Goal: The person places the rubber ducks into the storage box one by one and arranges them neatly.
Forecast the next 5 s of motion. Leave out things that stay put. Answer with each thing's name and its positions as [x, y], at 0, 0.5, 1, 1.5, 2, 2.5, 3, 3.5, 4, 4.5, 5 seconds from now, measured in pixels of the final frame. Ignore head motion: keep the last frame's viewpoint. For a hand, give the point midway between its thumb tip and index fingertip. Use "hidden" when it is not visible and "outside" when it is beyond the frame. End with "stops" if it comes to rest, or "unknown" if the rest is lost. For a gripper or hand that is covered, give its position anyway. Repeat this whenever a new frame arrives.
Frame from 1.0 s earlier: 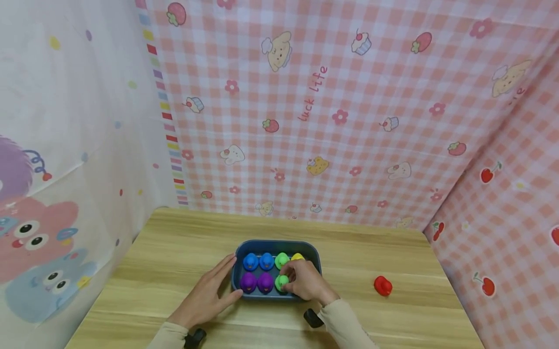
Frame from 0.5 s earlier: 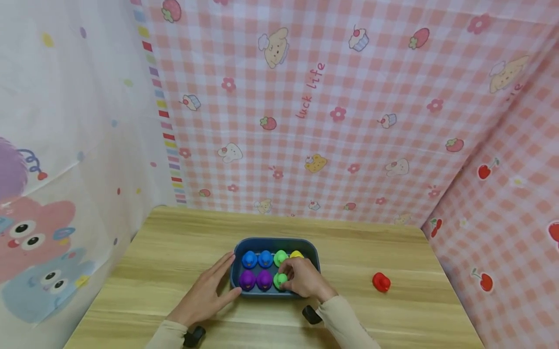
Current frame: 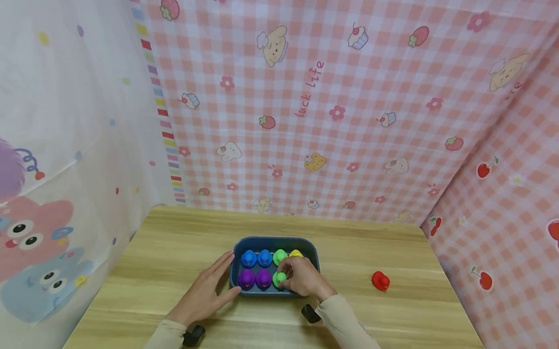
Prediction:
red rubber duck: [381, 281] [381, 281] [381, 281] [381, 281] [381, 281] [381, 281] [382, 281] [381, 282] [380, 281] [376, 274] [359, 265]
right hand: [277, 276] [276, 272] [279, 264] [297, 261] [336, 257] [377, 270] [376, 274] [376, 276] [376, 276] [371, 267] [355, 257]

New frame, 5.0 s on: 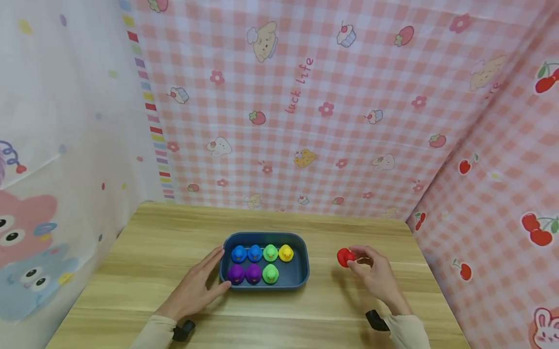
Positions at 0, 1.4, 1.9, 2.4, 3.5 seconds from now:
red rubber duck: [346, 258] [292, 264] [290, 265] [290, 269] [287, 273]
right hand: [343, 252] [290, 260] [289, 261] [288, 264] [285, 266]

